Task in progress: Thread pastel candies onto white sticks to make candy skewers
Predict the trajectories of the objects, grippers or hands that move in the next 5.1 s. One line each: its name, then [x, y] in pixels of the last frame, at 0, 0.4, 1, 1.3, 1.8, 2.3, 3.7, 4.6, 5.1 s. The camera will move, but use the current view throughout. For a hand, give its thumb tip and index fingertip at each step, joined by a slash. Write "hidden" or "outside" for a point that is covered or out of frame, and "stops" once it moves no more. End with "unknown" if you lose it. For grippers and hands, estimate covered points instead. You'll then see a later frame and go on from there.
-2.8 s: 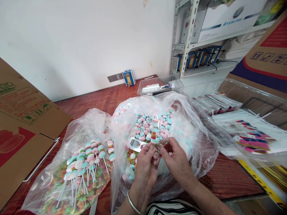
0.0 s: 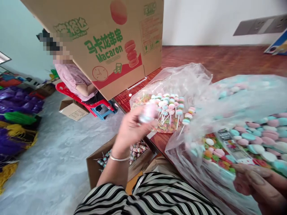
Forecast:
clear printed candy wrapper: [233, 148] [233, 148] [235, 146] [236, 149] outside outside [277, 168] [270, 165] [274, 169]
left hand: [158, 120]/[157, 116] [135, 139]/[130, 140] [244, 211]/[264, 202] outside/[258, 212] outside outside/[278, 156] [278, 160]/[262, 158] [269, 156]/[256, 154] [255, 145]/[250, 155]

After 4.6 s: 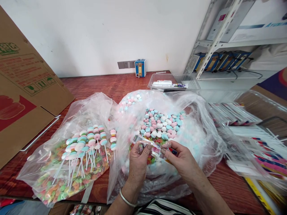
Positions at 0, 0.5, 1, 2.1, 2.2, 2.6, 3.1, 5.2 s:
clear printed candy wrapper: [153, 150] [155, 151] [154, 146] [153, 148] [152, 147] [152, 147] [151, 148] [147, 147]
left hand: [151, 144]/[149, 145] [144, 142]/[149, 147] [142, 141]/[143, 142] [147, 144]/[145, 142] [148, 144]/[147, 140] [153, 147]/[150, 142] [151, 145]/[147, 144] [145, 140]/[148, 141]
right hand: [161, 149]/[162, 151] [163, 145]/[169, 158] [167, 147]/[164, 145] [163, 147]/[157, 142] [161, 149]/[156, 143] [163, 149]/[157, 141] [161, 148]/[156, 139] [154, 161]/[151, 149]

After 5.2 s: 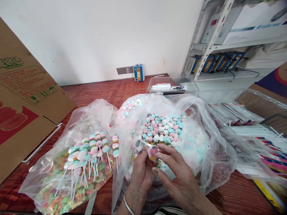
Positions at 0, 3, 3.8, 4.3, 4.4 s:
clear printed candy wrapper: [150, 152] [121, 156] [132, 156] [134, 159] [134, 157]
pastel candy skewer with green layers: [83, 150] hidden [157, 163] [161, 168] [160, 166]
left hand: [147, 146]/[150, 146] [114, 153]/[114, 151] [127, 151]/[129, 151] [129, 152]/[130, 154] [131, 151]/[132, 152]

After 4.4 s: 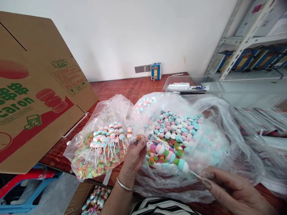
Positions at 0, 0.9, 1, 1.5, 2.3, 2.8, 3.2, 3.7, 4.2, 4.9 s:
clear printed candy wrapper: [146, 145] [147, 148] [148, 148] [154, 146] [152, 142] stops
pastel candy skewer with green layers: [170, 156] [168, 165] [169, 164] [171, 156] [164, 154] [163, 152] [162, 154] [162, 151] stops
left hand: [144, 139]/[144, 141] [146, 140]/[147, 143] [147, 140]/[147, 143] [151, 140]/[151, 142] [151, 134]/[152, 135] [152, 132]/[153, 136] [149, 131]/[153, 137] [151, 133]/[153, 138] [150, 133]/[153, 136] [151, 134]/[154, 136]
right hand: [201, 182]/[200, 187] [198, 175]/[193, 189] [198, 175]/[194, 188] [196, 176]/[194, 181] [184, 169]/[180, 182] [180, 174]/[176, 172] [180, 167]/[177, 180] [180, 172]/[175, 167] [178, 168]/[175, 169] [177, 169]/[171, 162]

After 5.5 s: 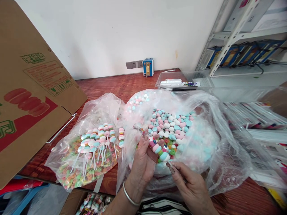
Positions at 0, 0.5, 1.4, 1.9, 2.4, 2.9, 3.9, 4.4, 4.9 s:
left hand: [149, 136]/[150, 133] [154, 141]/[152, 137] [151, 136]/[154, 141] [147, 135]/[147, 135] [144, 135]/[148, 139] [143, 134]/[146, 138] [146, 133]/[151, 138] [152, 135]/[151, 133] [149, 128]/[152, 126]
right hand: [172, 169]/[167, 169] [177, 164]/[175, 173] [175, 163]/[173, 170] [173, 168]/[171, 173] [169, 172]/[167, 173] [169, 174]/[163, 166] [168, 170]/[164, 172] [170, 162]/[167, 171] [171, 162]/[169, 171]

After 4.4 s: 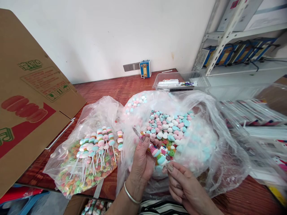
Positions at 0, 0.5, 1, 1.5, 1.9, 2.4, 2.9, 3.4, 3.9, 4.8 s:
clear printed candy wrapper: [150, 148] [153, 147] [157, 147] [150, 146] [150, 146] [151, 147] [153, 143] [158, 146] [156, 144] [157, 149]
pastel candy skewer with green layers: [156, 152] [157, 151] [158, 150] [152, 148] [152, 148] [153, 148] [155, 144] [158, 147] [158, 145] [158, 151]
left hand: [149, 137]/[149, 135] [146, 130]/[150, 128] [153, 136]/[157, 138] [138, 127]/[141, 130] [142, 131]/[146, 134] [139, 130]/[143, 133] [143, 129]/[149, 129] [149, 132]/[154, 132] [144, 130]/[146, 126] [149, 129]/[152, 131]
right hand: [169, 164]/[166, 173] [169, 163]/[168, 173] [167, 163]/[166, 171] [171, 171]/[169, 179] [169, 171]/[167, 179] [171, 169]/[167, 168] [171, 163]/[172, 177] [171, 166]/[167, 170] [175, 168]/[169, 165] [171, 166]/[172, 179]

